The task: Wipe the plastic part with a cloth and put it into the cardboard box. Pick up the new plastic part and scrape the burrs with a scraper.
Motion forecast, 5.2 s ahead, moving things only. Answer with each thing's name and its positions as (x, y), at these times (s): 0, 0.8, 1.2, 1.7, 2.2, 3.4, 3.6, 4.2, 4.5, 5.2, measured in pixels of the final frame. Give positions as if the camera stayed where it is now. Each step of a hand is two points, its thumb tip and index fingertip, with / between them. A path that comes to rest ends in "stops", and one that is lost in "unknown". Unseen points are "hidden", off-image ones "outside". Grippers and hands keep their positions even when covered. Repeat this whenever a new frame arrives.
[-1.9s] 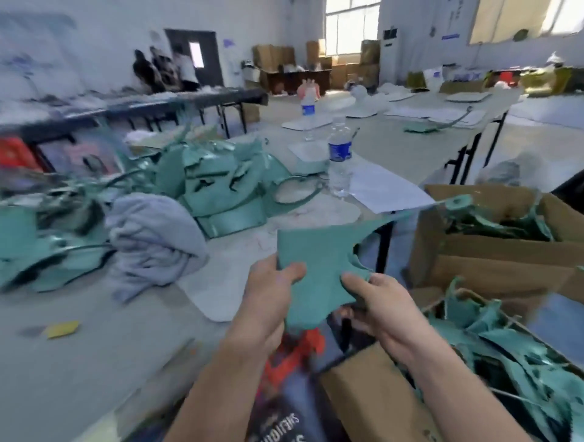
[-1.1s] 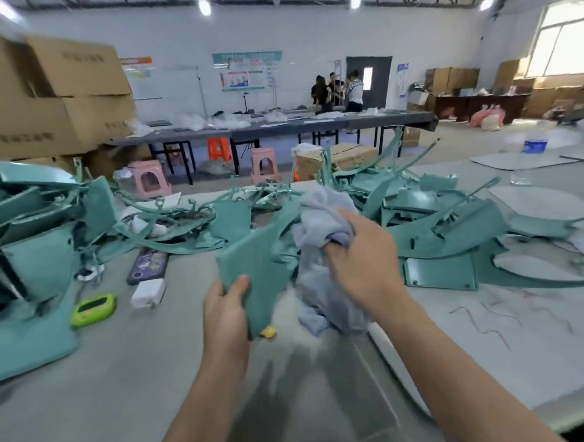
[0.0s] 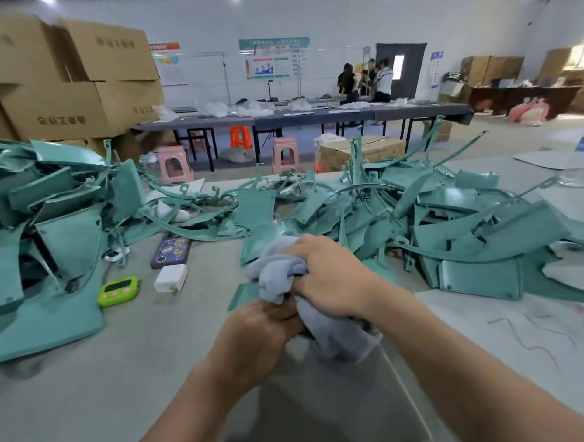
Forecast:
teal plastic part with long curved arm: (248, 293) (234, 272) (331, 314) outside hidden hidden hidden hidden hidden hidden
grey-blue cloth: (312, 301) (401, 284) stops
teal plastic part with long curved arm: (265, 237) (265, 237) (265, 237) (265, 237) (265, 237) (265, 237) (265, 237) (265, 237) (244, 238) (179, 247)
left hand: (300, 322)/(300, 305) (218, 275)/(216, 267) (313, 298)/(322, 303) outside unknown
right hand: (292, 274)/(297, 279) (310, 268)/(327, 217) (347, 299)/(342, 301) outside unknown

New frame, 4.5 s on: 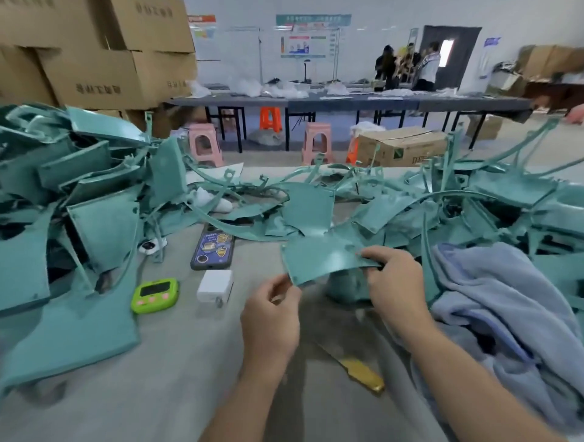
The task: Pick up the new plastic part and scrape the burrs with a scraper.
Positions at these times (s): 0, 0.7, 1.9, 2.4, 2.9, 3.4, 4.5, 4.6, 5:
teal plastic part with long curved arm: (324, 255) (212, 253) (295, 286) (296, 287) (295, 282) (291, 289) (304, 283) (301, 292) (299, 290)
yellow-handled scraper: (353, 367) (353, 367) (355, 280) (347, 285) (374, 272) (372, 270) (386, 257) (385, 257) (360, 271)
left hand: (298, 286)/(292, 275) (223, 263)/(230, 263) (310, 288)/(313, 276) (312, 293)/(316, 276) (309, 291)/(311, 280) (304, 300)/(315, 282) (300, 290)/(305, 285) (296, 290)/(303, 290) (295, 287)/(301, 291)
right hand: (372, 269)/(355, 251) (338, 301)/(376, 325) (364, 297)/(378, 306) (355, 300)/(369, 310) (380, 284)/(386, 298) (377, 281)/(382, 295) (382, 273)/(382, 274) (389, 271)/(385, 274) (368, 286)/(368, 271)

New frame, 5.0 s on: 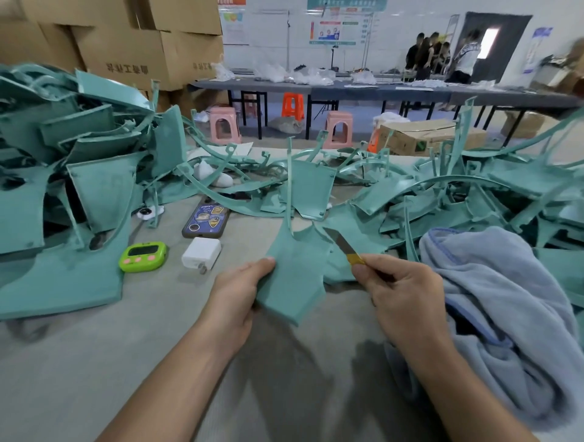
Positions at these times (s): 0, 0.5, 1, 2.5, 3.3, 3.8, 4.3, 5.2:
teal plastic part with long curved arm: (295, 272) (284, 274) (283, 269) (276, 282) (288, 263) (274, 263) (284, 269) (280, 272)
yellow-handled scraper: (349, 252) (317, 294) (325, 279) (348, 260) (349, 252) (321, 285) (341, 264) (335, 272)
left hand: (276, 262)/(282, 266) (265, 263)/(272, 266) (267, 261)/(275, 266) (258, 269)/(262, 270) (271, 273)/(276, 262) (258, 272)/(260, 259) (264, 278)/(270, 263) (261, 281)/(267, 268)
right hand: (351, 267)/(352, 249) (326, 297)/(319, 293) (330, 288)/(328, 289) (345, 276)/(340, 281) (341, 267)/(338, 267) (332, 295)/(339, 307) (348, 275)/(355, 289) (346, 280)/(361, 305)

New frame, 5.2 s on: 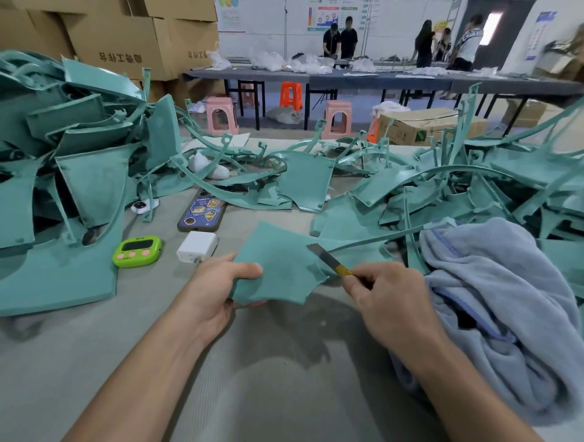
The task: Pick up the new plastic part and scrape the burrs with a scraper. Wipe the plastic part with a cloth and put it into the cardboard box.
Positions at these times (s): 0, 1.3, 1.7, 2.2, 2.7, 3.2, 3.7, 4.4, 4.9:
teal plastic part with long curved arm: (279, 265) (277, 263) (273, 262) (270, 255) (286, 250) (282, 257) (284, 254) (269, 244) (243, 241)
yellow-handled scraper: (335, 265) (400, 236) (435, 226) (403, 234) (406, 224) (310, 242) (394, 232) (404, 249) (330, 331)
left hand: (260, 275)/(266, 262) (258, 272)/(263, 262) (255, 273)/(258, 262) (252, 266)/(254, 251) (258, 279)/(265, 255) (280, 262)/(289, 248) (271, 263)/(282, 243) (256, 259)/(264, 241) (214, 235)/(222, 228)
right hand: (346, 273)/(361, 299) (403, 247)/(405, 269) (441, 238)/(432, 256) (400, 247)/(404, 266) (402, 239)/(397, 249) (317, 266)/(323, 290) (395, 242)/(396, 270) (404, 252)/(410, 283) (353, 284)/(366, 299)

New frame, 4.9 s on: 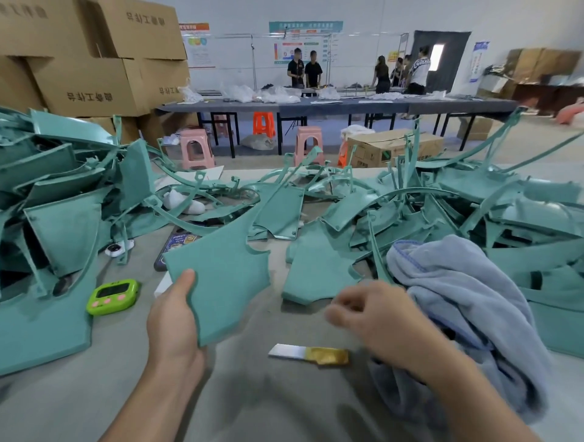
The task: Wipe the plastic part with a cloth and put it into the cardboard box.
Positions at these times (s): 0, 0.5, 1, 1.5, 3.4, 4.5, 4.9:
grey-blue cloth: (470, 319) (392, 333) (356, 326) (374, 328) (341, 374) (395, 336) (353, 393)
teal plastic part with long curved arm: (221, 276) (262, 284) (259, 311) (269, 297) (216, 305) (274, 312) (271, 299)
left hand: (191, 273)/(200, 266) (244, 275)/(249, 260) (239, 280)/(239, 311) (235, 284)/(229, 322) (208, 277)/(243, 263) (243, 274)/(253, 293) (234, 263)/(238, 287)
right hand: (327, 309)/(341, 323) (381, 276)/(365, 251) (284, 253)/(287, 242) (321, 256)/(320, 242) (241, 374)/(241, 351) (286, 300)/(286, 317) (294, 299)/(308, 257)

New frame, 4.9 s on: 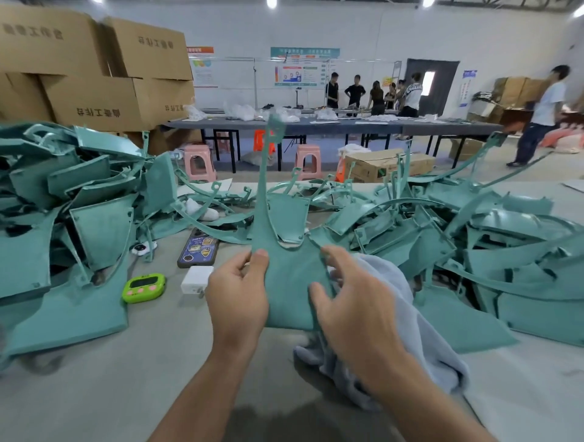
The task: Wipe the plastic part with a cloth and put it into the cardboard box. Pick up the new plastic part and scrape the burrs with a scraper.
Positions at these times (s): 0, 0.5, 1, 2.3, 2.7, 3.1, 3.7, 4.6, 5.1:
grey-blue cloth: (397, 333) (397, 333) (397, 333) (397, 333) (397, 333) (397, 333) (397, 333) (385, 311) (518, 290)
teal plastic part with long curved arm: (291, 283) (315, 270) (370, 289) hidden hidden hidden hidden hidden hidden
left hand: (262, 251)/(263, 273) (303, 282)/(284, 245) (346, 262)/(350, 280) unknown
right hand: (311, 281)/(323, 247) (336, 289)/(326, 258) (400, 309)/(404, 320) unknown

